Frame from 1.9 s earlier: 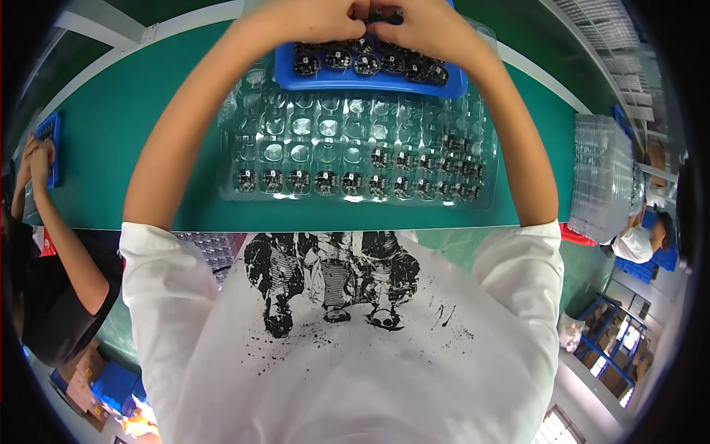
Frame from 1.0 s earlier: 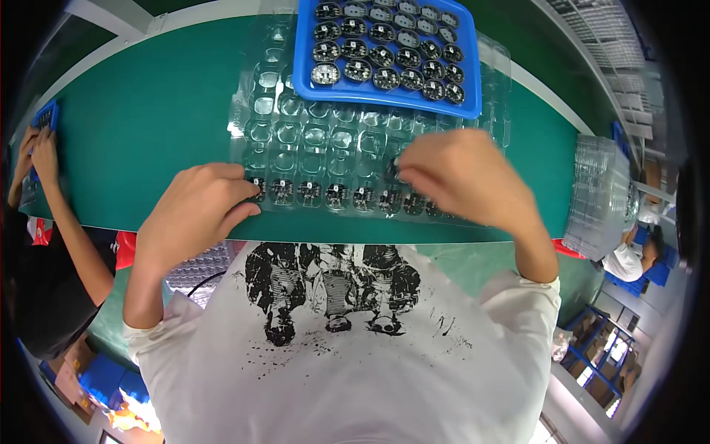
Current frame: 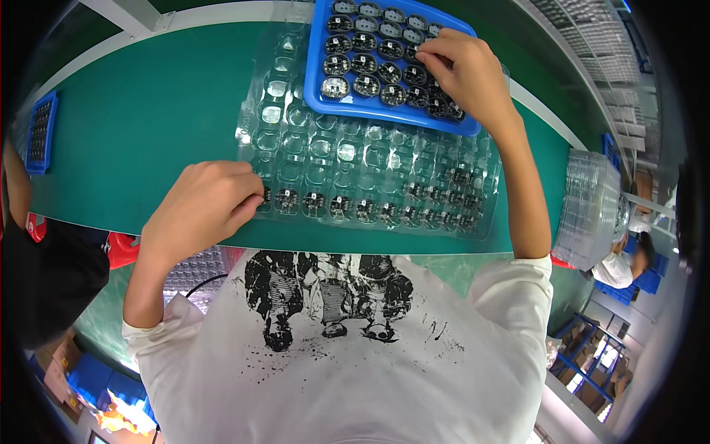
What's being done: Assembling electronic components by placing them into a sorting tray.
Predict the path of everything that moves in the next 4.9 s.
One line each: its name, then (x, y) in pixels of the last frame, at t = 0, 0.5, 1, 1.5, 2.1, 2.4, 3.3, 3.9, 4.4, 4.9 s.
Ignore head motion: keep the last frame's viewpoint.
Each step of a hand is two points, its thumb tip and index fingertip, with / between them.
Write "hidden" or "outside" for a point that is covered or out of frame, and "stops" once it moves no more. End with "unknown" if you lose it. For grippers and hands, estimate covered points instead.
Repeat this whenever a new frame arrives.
round black electronic component: (413, 52) (433, 69) stops
round black electronic component: (263, 196) (263, 170) (357, 18) (361, 24) (363, 28) (362, 28) (363, 26) hidden hidden hidden
round black electronic component: (465, 176) (465, 176) (482, 173) (448, 53) (445, 54) (446, 55) (449, 52) (446, 52) (454, 52) (446, 48)
left hand: (252, 201)/(249, 199) (247, 169)/(250, 166) (351, 18)/(348, 14) (351, 25)/(346, 20) (352, 24)/(347, 21) (353, 22)/(346, 18) (350, 26)/(341, 23) (438, 47)/(446, 43) (446, 50)/(455, 43) (440, 48)/(439, 42)
right hand: (425, 54)/(424, 50) (477, 95)/(480, 85) (490, 177)/(488, 170) (461, 53)/(467, 54) (452, 50)/(459, 51) (453, 53)/(460, 53) (448, 52)/(456, 53) (465, 80)/(464, 68) (461, 78)/(460, 64) (452, 62)/(455, 51)

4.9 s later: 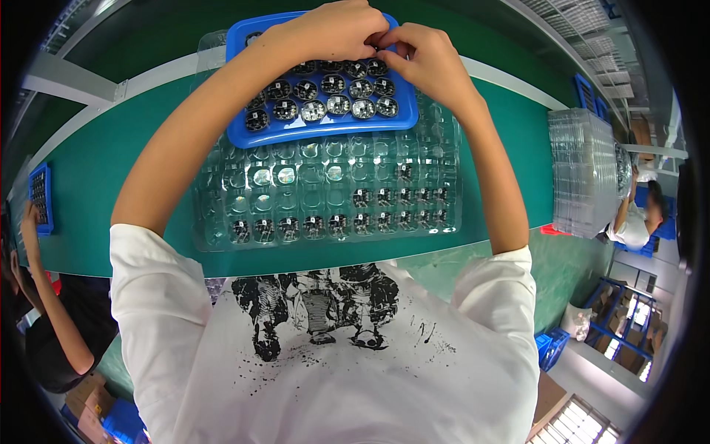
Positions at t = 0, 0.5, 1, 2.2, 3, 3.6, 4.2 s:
round black electronic component: (405, 171) (405, 171) (405, 171) (405, 171) (405, 171) (419, 150) (360, 45)
left hand: (371, 47)/(369, 42) (374, 45)/(369, 45) (376, 45)/(370, 44) (375, 46)/(370, 41) (201, 175)/(178, 183) (209, 220)/(202, 205) (221, 219)/(218, 202)
right hand: (387, 56)/(388, 45) (383, 57)/(387, 45) (384, 59)/(386, 43) (385, 57)/(386, 42) (450, 119)/(452, 112) (436, 153)/(433, 147) (372, 41)/(372, 38)

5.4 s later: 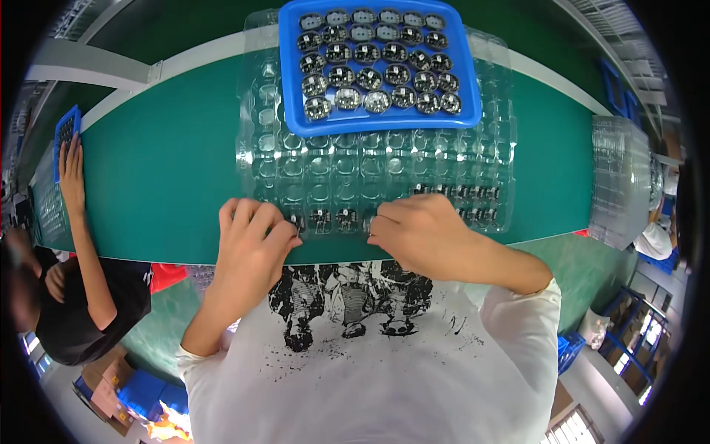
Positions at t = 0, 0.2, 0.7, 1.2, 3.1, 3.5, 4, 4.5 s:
round black electronic component: (371, 223) (395, 84) (386, 29) stops
round black electronic component: (296, 223) (289, 218) (352, 28) (369, 30) (361, 32) stops
round black electronic component: (321, 220) (321, 220) (321, 220) (321, 220) (319, 217) (320, 216) (311, 198) (185, 160)
round black electronic component: (443, 191) (443, 191) (443, 191) (443, 191) (433, 18) (434, 20) (424, 22) (405, 26)
left hand: (294, 241)/(288, 233) (284, 226)/(278, 220) (345, 32)/(341, 26) (356, 35)/(351, 31) (310, 225)/(311, 216) (309, 221)/(311, 214) (292, 198)/(296, 196) (167, 153)/(180, 154)
right hand: (379, 239)/(387, 232) (415, 97)/(416, 90) (394, 31)/(392, 26) (390, 34)/(390, 30) (445, 18)/(444, 15) (444, 23)/(442, 17) (437, 24)/(436, 17) (598, 91)/(586, 89)

